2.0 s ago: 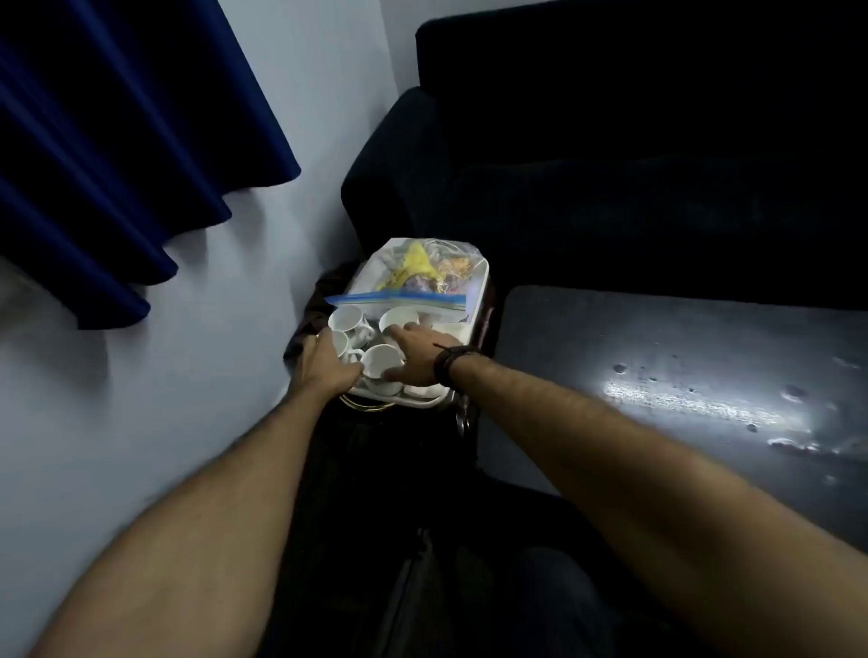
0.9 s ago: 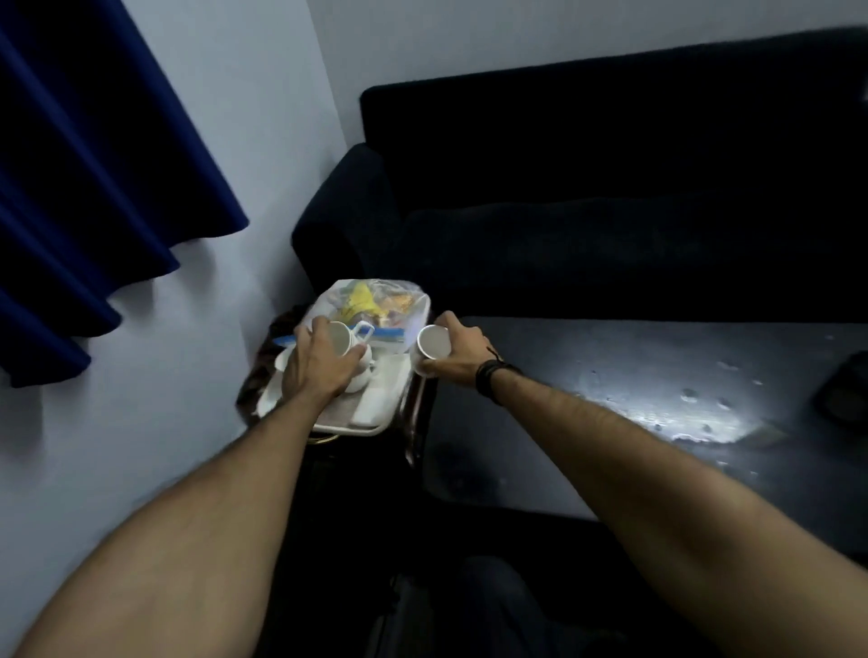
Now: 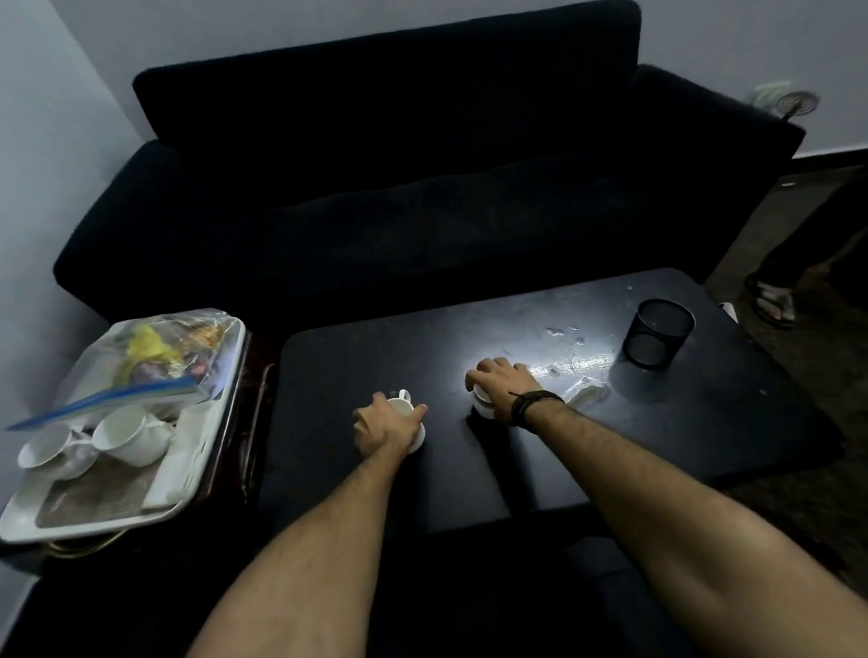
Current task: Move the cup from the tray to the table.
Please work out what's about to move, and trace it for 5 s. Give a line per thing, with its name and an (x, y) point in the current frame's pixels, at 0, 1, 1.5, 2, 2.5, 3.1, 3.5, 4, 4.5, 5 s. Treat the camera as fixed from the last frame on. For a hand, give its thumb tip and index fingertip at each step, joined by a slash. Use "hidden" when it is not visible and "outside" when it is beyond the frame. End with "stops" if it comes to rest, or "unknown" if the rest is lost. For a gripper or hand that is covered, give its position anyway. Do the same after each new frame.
plain white mug: (404, 418) (434, 383) stops
white cup with dark band: (484, 400) (494, 371) (498, 374) stops
small rounded white cup: (57, 452) (57, 452) (57, 452) (57, 452) (57, 452) (62, 442) (68, 451) (92, 417) (317, 347) (399, 323)
plain white mug: (132, 434) (132, 434) (132, 434) (132, 434) (132, 434) (120, 432) (113, 446) (185, 393) (417, 290) (482, 312)
left hand: (426, 405)/(387, 405) (459, 398)/(427, 381) (460, 402)/(424, 376) (387, 408)/(340, 373) (124, 466)/(88, 446) (83, 462)/(37, 438) (92, 462)/(53, 443) (120, 424)/(79, 400) (336, 333)/(299, 339) (420, 311)/(375, 317)
right hand: (487, 402)/(472, 384) (479, 382)/(499, 351) (483, 385)/(503, 355) (423, 379)/(439, 330) (184, 452)/(194, 403) (101, 463)/(124, 409) (99, 471)/(122, 421) (168, 426)/(179, 368) (420, 317)/(411, 265) (499, 320)/(467, 298)

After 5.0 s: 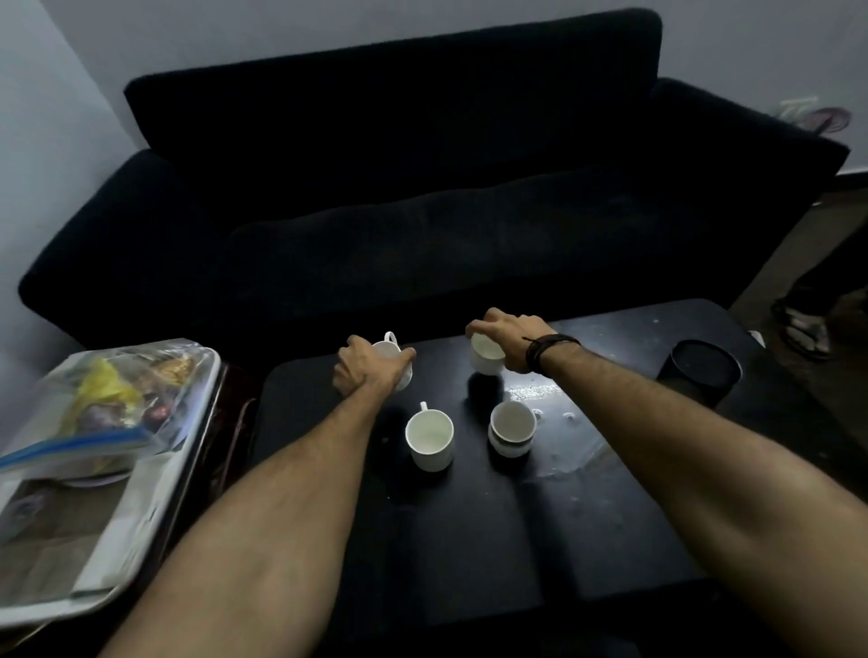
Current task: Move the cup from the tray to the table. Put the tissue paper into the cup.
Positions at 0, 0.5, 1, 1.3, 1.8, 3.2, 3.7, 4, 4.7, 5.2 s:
small rounded white cup: (392, 362) (419, 379) stops
plain white mug: (488, 350) (488, 371) (487, 364) (490, 367) stops
folded white tissue paper: (125, 532) (125, 532) (125, 532) (125, 532) (125, 532) (129, 509) (108, 505) (117, 498) (413, 386) (730, 344)
left hand: (416, 350)/(366, 353) (449, 369)/(399, 371) (443, 383)/(413, 379) (451, 380)/(413, 378) (448, 376)/(401, 377) (81, 561)/(99, 551) (84, 545)/(96, 517) (147, 531)/(155, 521) (405, 412)/(404, 422) (604, 420)/(580, 404)
right hand: (508, 361)/(472, 334) (510, 374)/(463, 347) (472, 377)/(492, 349) (482, 382)/(491, 346) (474, 375)/(499, 330) (119, 553)/(174, 512) (93, 525)/(154, 518) (148, 521)/(186, 491) (449, 374)/(454, 360) (770, 334)/(763, 336)

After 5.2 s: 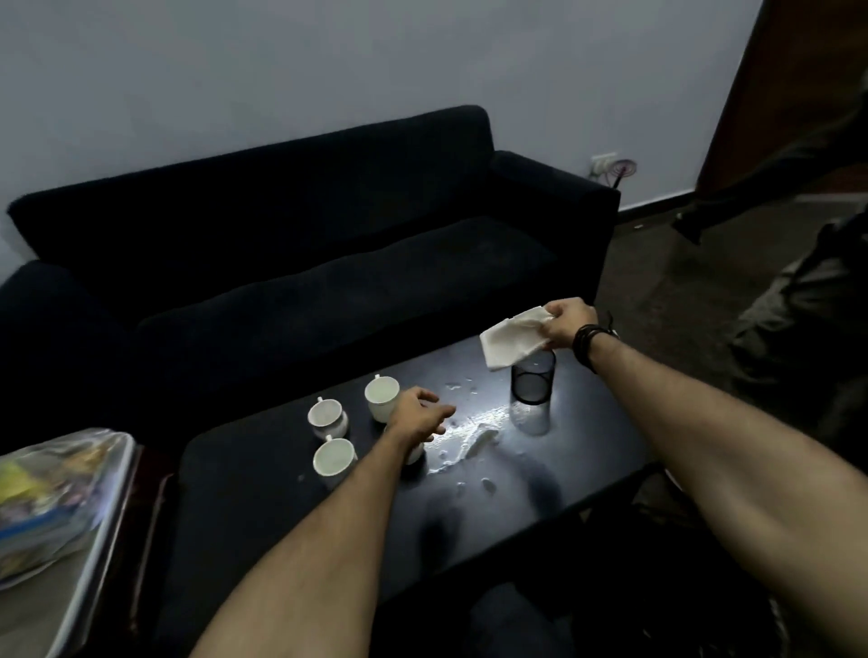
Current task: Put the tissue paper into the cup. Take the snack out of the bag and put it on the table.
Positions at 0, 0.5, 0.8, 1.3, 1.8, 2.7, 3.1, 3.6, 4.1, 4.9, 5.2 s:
folded white tissue paper: (515, 338) (543, 343) (535, 356) stops
clear zip bag with blue seal: (47, 495) (47, 495) (47, 495) (47, 495) (47, 495) (50, 490) (4, 476) (146, 412) (188, 534) (237, 531) (237, 529)
yellow snack packet: (16, 484) (16, 484) (16, 484) (16, 484) (16, 484) (16, 484) outside (132, 428) (171, 566) (235, 570) (232, 570)
left hand: (453, 409)/(438, 402) (477, 415)/(459, 406) (479, 426)/(463, 416) (467, 429)/(451, 419) (348, 445)/(330, 430) (62, 614)/(3, 623) (60, 622)/outside outside (77, 512)/(72, 560) (215, 527)/(217, 532) (195, 525)/(197, 536)
right hand: (543, 327)/(539, 329) (570, 319)/(554, 320) (554, 334)/(546, 336) (530, 337)/(542, 305) (361, 415)/(364, 376) (45, 561)/(48, 513) (25, 444)/(8, 456) (59, 341)/(51, 346) (150, 460)/(145, 463) (210, 514)/(215, 537) (211, 517)/(224, 541)

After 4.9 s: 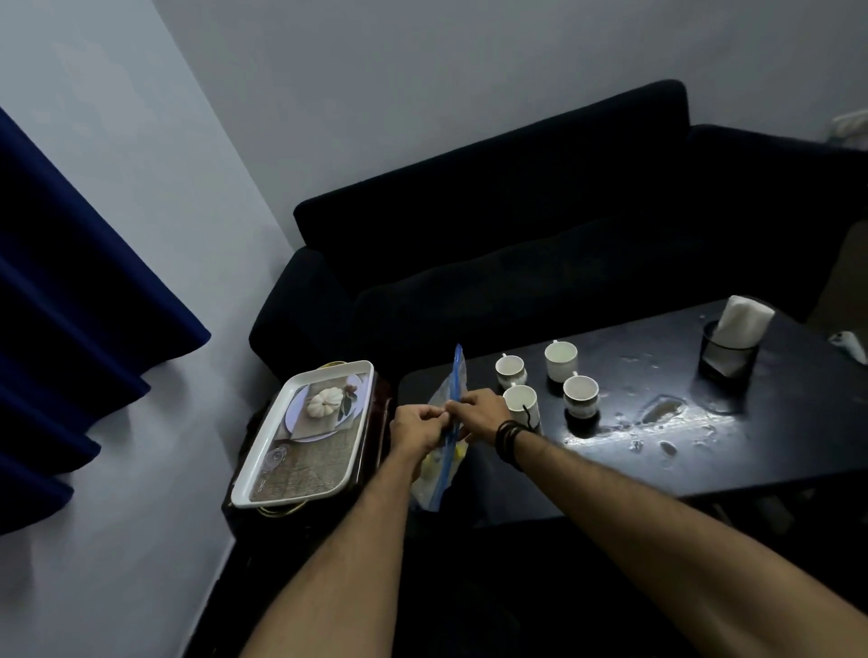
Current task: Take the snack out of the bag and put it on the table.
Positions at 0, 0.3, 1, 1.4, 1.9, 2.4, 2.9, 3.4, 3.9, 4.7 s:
clear zip bag with blue seal: (442, 441) (442, 440) (442, 432) (436, 442) (437, 436) (450, 444) (466, 452) (489, 478) (482, 489) (440, 476)
yellow snack packet: (450, 459) (449, 458) (446, 466) (435, 454) (437, 446) (449, 452) (460, 458) (467, 458) (473, 458) (542, 444)
green snack packet: hidden hidden hidden hidden hidden hidden hidden (440, 458) (437, 458) (390, 469)
left hand: (449, 416)/(450, 420) (437, 411)/(439, 418) (429, 409)/(420, 415) (392, 417)/(376, 406) (402, 436)/(392, 430) (407, 422)/(394, 431) (440, 403)/(423, 432) (425, 459)/(419, 475) (421, 478)/(415, 480) (386, 496)/(379, 497)
right hand: (448, 405)/(451, 421) (447, 408)/(456, 425) (431, 415)/(452, 426) (470, 419)/(478, 419) (455, 421)/(471, 405) (486, 411)/(500, 400) (475, 449)/(471, 423) unknown

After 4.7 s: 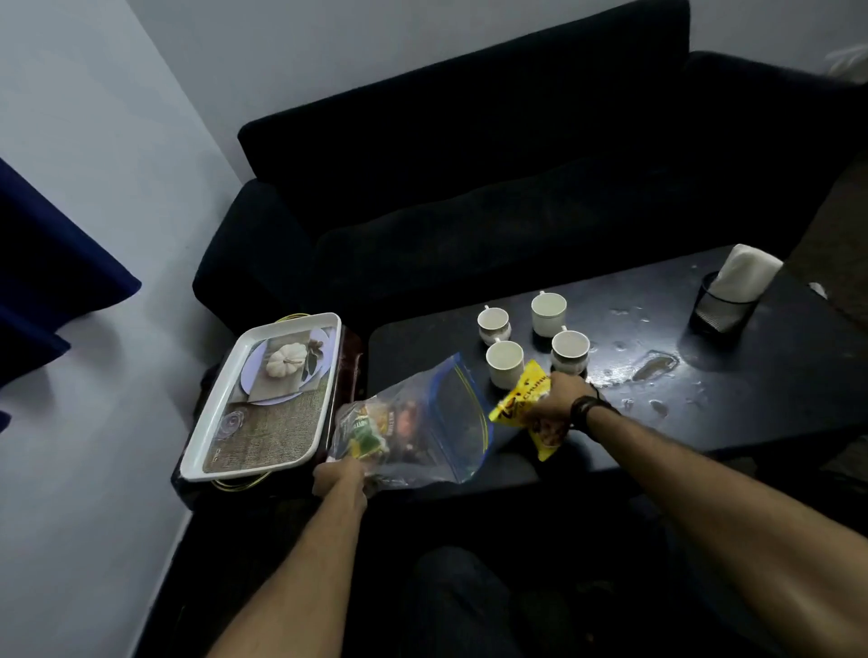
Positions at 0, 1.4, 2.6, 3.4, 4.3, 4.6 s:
clear zip bag with blue seal: (414, 431) (422, 429) (420, 445) (422, 445) (514, 387) (611, 343)
yellow snack packet: (532, 407) (527, 412) (527, 412) (522, 410) (499, 419) (499, 419)
green snack packet: (364, 436) (404, 424) (447, 318) (423, 395) stops
orange and dark red snack packet: (399, 423) (416, 399) (431, 307) (443, 357) stops
left hand: (360, 465)/(351, 465) (361, 435)/(364, 446) (348, 440)/(339, 440) (350, 449)/(348, 433) (496, 362)/(498, 344) (571, 353)/(525, 308)
right hand: (517, 411)/(543, 398) (423, 425)/(419, 403) (446, 346)/(459, 318) (533, 400)/(543, 398) (494, 369)/(503, 333) (625, 365)/(625, 321)

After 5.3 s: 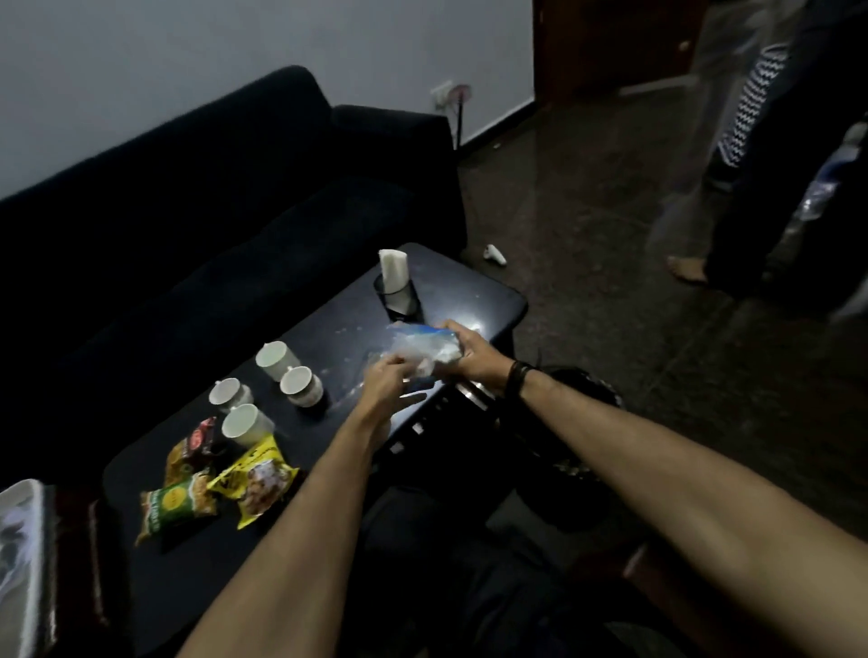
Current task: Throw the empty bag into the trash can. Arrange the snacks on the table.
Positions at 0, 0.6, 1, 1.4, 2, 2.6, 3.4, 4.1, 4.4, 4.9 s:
clear zip bag with blue seal: (425, 349) (562, 382) (554, 423) (556, 425) hidden hidden hidden hidden hidden hidden
yellow snack packet: (255, 480) (255, 480) (255, 480) (255, 480) (255, 480) (248, 483) (248, 508) (248, 508) (248, 508) (238, 505)
green snack packet: (176, 503) (176, 503) (176, 503) (176, 503) (176, 503) (177, 502) (174, 503) (153, 489) (151, 481) (135, 488)
orange and dark red snack packet: (195, 449) (195, 449) (195, 449) (195, 449) (195, 449) (195, 449) (188, 459) (187, 452) (187, 442) (169, 448)
left hand: (422, 369)/(426, 361) (514, 411)/(505, 391) (503, 415)/(494, 396) (487, 397)/(482, 379) (319, 444)/(307, 418) (190, 525)/(166, 511) (176, 515)/(144, 490) (163, 488)/(137, 478) (167, 482)/(143, 467) (163, 537)/(139, 532)
right hand: (429, 373)/(432, 344) (564, 380)/(574, 382) (553, 411)/(579, 397) (533, 381)/(542, 369) (393, 389)/(394, 365) (246, 490)/(240, 463) (196, 475)/(178, 462) (181, 464)/(182, 433) (178, 454)/(184, 421) (198, 528)/(209, 501)

